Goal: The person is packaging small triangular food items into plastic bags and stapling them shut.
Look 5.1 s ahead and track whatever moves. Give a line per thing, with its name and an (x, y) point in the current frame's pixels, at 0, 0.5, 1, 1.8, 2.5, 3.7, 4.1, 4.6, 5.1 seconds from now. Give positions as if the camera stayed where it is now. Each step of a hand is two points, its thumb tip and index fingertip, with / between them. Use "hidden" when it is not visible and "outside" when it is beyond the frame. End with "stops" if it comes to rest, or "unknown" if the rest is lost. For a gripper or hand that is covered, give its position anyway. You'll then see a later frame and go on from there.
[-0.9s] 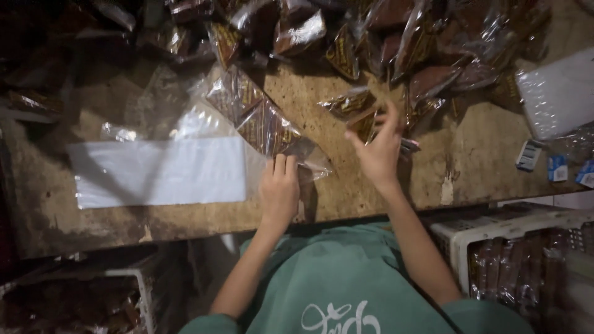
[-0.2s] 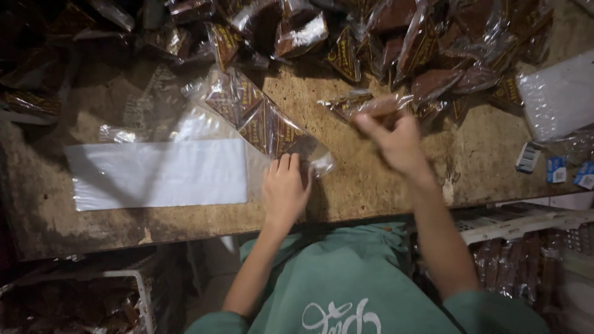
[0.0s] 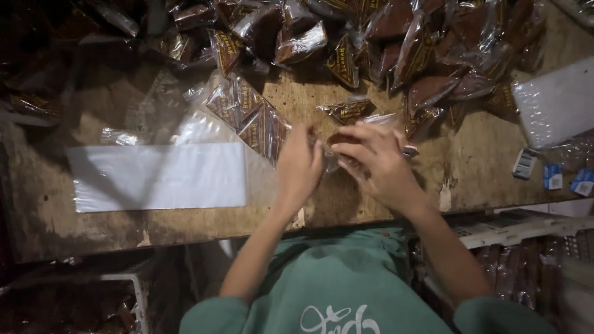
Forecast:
clear plastic bag of triangular snacks: (260, 128) (265, 134) (265, 134) (263, 136) (298, 165) (371, 222) (413, 220) (402, 233) (384, 234)
wrapped brown triangular snack: (351, 148) (343, 121) (315, 163) (307, 194) hidden hidden hidden hidden hidden
wrapped brown triangular snack: (348, 109) (382, 152) (362, 160) (319, 200) hidden hidden hidden hidden hidden
left hand: (319, 143)/(322, 128) (344, 112)/(345, 102) (318, 172)/(322, 177) (296, 188)/(296, 183) (361, 215)/(357, 209) (365, 233)/(374, 174) (392, 226)/(403, 189) (384, 226)/(379, 207) (391, 216)/(389, 206)
right hand: (344, 157)/(342, 139) (384, 162)/(372, 146) (354, 160)/(362, 140) (331, 208)/(310, 178) (338, 189)/(339, 170) (414, 208)/(413, 212) (462, 207)/(477, 215) (435, 191)/(423, 206) (399, 229)/(447, 195)

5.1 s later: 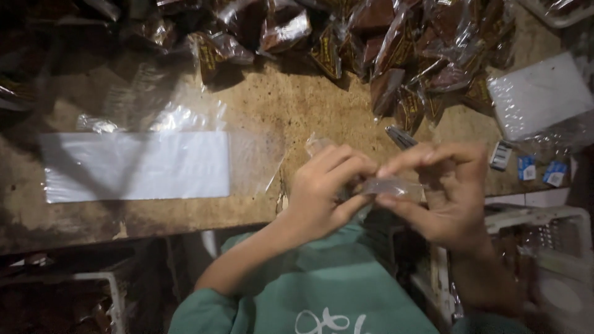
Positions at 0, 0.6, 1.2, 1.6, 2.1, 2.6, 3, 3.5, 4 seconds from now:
clear plastic bag of triangular snacks: (362, 184) (359, 180) (348, 178) (351, 172) (346, 165) (352, 165) (338, 163) (369, 180) (517, 279)
metal stapler with pink tip: (402, 139) (402, 139) (401, 141) (429, 142) (414, 177) (440, 175) (413, 136) (399, 153) (399, 153)
left hand: (373, 189)/(371, 178) (378, 183)/(367, 168) (366, 191)/(356, 169) (365, 167)/(364, 169) (367, 170)/(357, 163) (394, 196)/(390, 171) (333, 181)/(354, 140) (361, 201)/(344, 161) (383, 223)/(375, 183)
right hand: (380, 200)/(425, 161) (376, 185)/(378, 172) (395, 142)/(404, 134) (425, 148)/(420, 129) (470, 205)/(410, 157) (499, 178)/(431, 164) (438, 114)/(420, 121) (377, 178)/(405, 145) (501, 318)/outside

